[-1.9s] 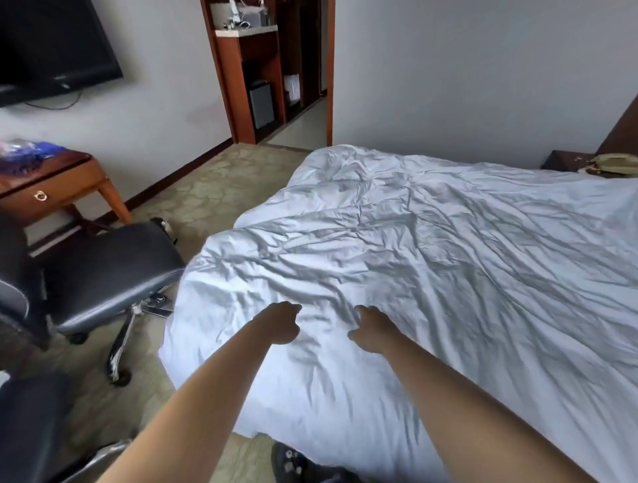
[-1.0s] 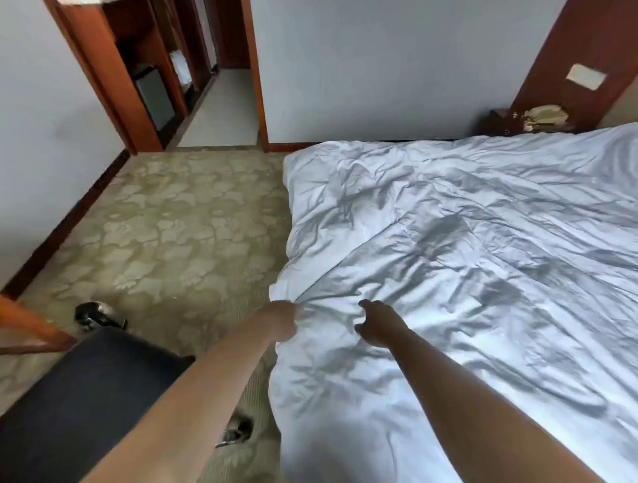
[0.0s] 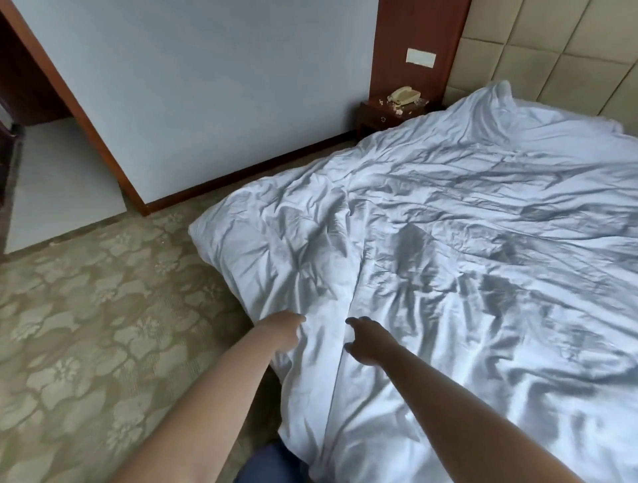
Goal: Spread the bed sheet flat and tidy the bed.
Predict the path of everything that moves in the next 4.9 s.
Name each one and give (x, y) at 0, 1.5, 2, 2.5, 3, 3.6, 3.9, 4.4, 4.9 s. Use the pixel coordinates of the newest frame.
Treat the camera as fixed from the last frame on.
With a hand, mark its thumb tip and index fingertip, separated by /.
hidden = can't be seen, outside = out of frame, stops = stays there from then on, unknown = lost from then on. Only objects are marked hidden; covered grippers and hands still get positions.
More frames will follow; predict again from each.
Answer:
white bed sheet (duvet cover): (478, 244) (333, 205) (292, 188) (225, 152) (515, 296) stops
left hand: (289, 331)/(306, 312) (231, 242)/(260, 235) (216, 207)/(221, 213) (177, 174)/(184, 180) (173, 167)/(191, 166) (214, 119)/(229, 117) (255, 103)/(267, 103) (316, 82)/(325, 86) (377, 66)/(385, 69)
right hand: (346, 343)/(347, 318) (237, 259)/(270, 244) (212, 226)/(220, 230) (175, 193)/(184, 198) (172, 185)/(195, 179) (214, 131)/(232, 124) (258, 113)/(274, 107) (323, 91)/(337, 86) (378, 77)/(393, 73)

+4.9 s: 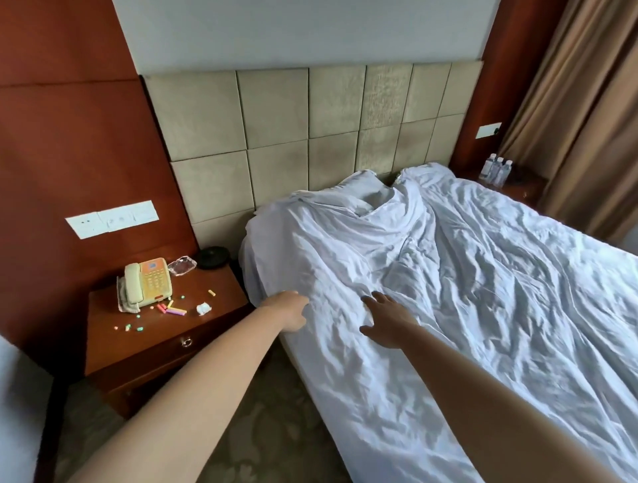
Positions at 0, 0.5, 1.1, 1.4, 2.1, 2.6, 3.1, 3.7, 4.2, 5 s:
white bed sheet (duvet cover): (469, 304) (469, 304) (469, 304) (396, 204) (394, 204) (393, 212) (384, 205) (350, 186) (347, 186) (338, 182)
left hand: (301, 313)/(306, 298) (304, 223)/(309, 220) (317, 199)/(330, 190) (320, 209)/(333, 208) (333, 208)/(333, 209) (334, 215)/(330, 217) (308, 184)/(305, 176) (274, 173)/(271, 173) (284, 183)/(279, 179) (271, 169)/(269, 172)
right hand: (360, 326)/(362, 293) (334, 230)/(339, 215) (342, 203)/(353, 199) (348, 206)/(363, 211) (356, 210)/(369, 220) (363, 212)/(369, 211) (345, 198)/(350, 200) (291, 182)/(292, 181) (293, 191)/(299, 195) (279, 175)/(281, 181)

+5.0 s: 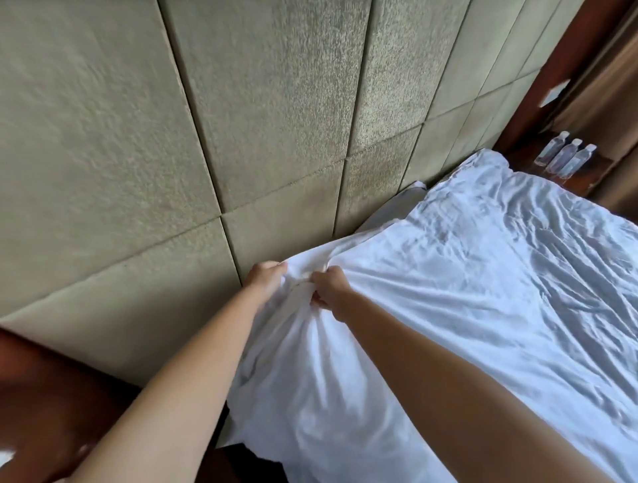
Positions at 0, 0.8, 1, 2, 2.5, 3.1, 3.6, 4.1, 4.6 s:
white bed sheet (duvet cover): (488, 329) (455, 311) (479, 322) (496, 340) (454, 306) (440, 305) (519, 387) outside outside
left hand: (292, 264)/(288, 277) (297, 331)/(284, 309) (283, 342)/(283, 317) (294, 315)/(290, 321) (287, 320)/(294, 308) (268, 378)/(266, 355) (301, 340)/(283, 336) (367, 439)/(355, 367) (307, 423)/(302, 386)
right hand: (312, 278)/(313, 282) (301, 301)/(295, 297) (312, 306)/(303, 301) (326, 322)/(316, 287) (311, 319)/(294, 279) (291, 303)/(292, 291) (294, 386)/(312, 351) (393, 397)/(386, 395) (352, 390)/(354, 390)

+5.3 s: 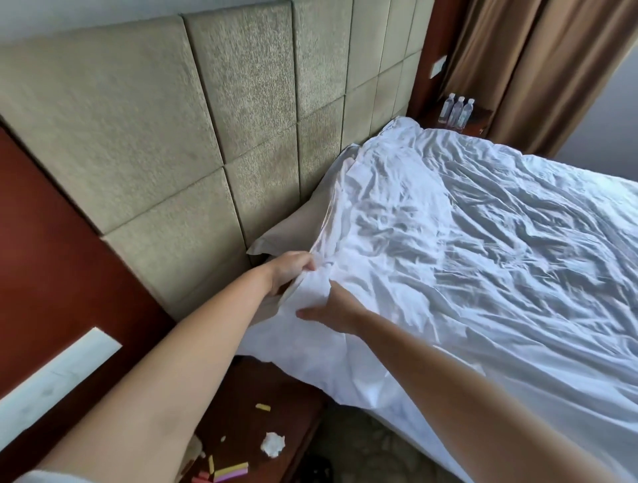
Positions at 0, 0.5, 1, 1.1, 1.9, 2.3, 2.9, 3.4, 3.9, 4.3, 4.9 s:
white bed sheet (duvet cover): (488, 269) (550, 318) (502, 347) (504, 357) outside outside outside outside outside outside outside
left hand: (312, 268)/(316, 273) (314, 365)/(318, 334) (275, 440)/(286, 413) (283, 437)/(287, 414) (230, 421)/(231, 444) (238, 457)/outside outside outside outside outside (149, 480)/outside
right hand: (295, 313)/(306, 283) (354, 303)/(359, 310) (322, 371)/(312, 364) (327, 383)/(318, 372) outside/(242, 442) outside/(245, 467) outside outside outside outside outside/(177, 481)

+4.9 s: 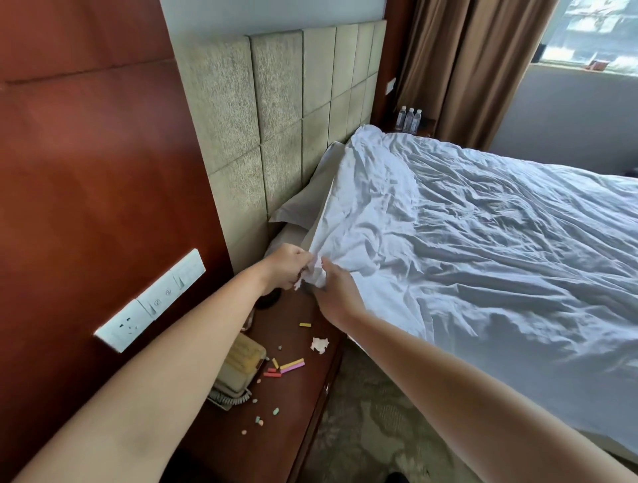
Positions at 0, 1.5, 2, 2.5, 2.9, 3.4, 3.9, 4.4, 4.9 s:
white bed sheet (duvet cover): (483, 259) (486, 253) (506, 255) (518, 224) (522, 184) (486, 158) (443, 133) (424, 155) (418, 155)
left hand: (310, 258)/(303, 269) (308, 264)/(307, 266) (335, 234)/(329, 217) (378, 186)/(390, 182) (399, 139)/(392, 153) (379, 113)/(378, 121) (361, 104)/(359, 114) (362, 155)/(360, 158) (355, 157)/(353, 157)
right hand: (314, 282)/(316, 270) (319, 290)/(304, 278) (339, 270)/(347, 240) (423, 199)/(415, 194) (428, 161)/(426, 155) (426, 141)/(424, 141) (398, 114)/(401, 118) (382, 163)/(384, 162) (378, 161)/(377, 166)

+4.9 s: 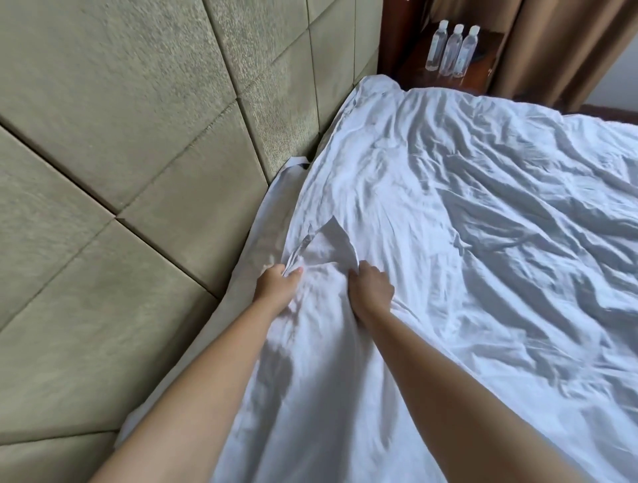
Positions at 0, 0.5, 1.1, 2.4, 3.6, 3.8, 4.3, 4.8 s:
white bed sheet (duvet cover): (469, 269) (519, 353) (433, 381) (405, 302) (460, 279) (466, 278) (457, 266) (430, 249)
left hand: (298, 269)/(287, 284) (261, 389)/(254, 381) (206, 473)/(210, 475) (216, 403)/(217, 371) (306, 301)/(288, 254) (308, 299)/(296, 268) (295, 229)/(277, 239) (291, 250)/(288, 261)
right hand: (358, 270)/(359, 274) (320, 359)/(315, 338) (225, 442)/(212, 417) (279, 317)/(273, 283) (338, 270)/(362, 297) (350, 277)/(368, 295) (335, 191)/(354, 212) (320, 234)/(336, 212)

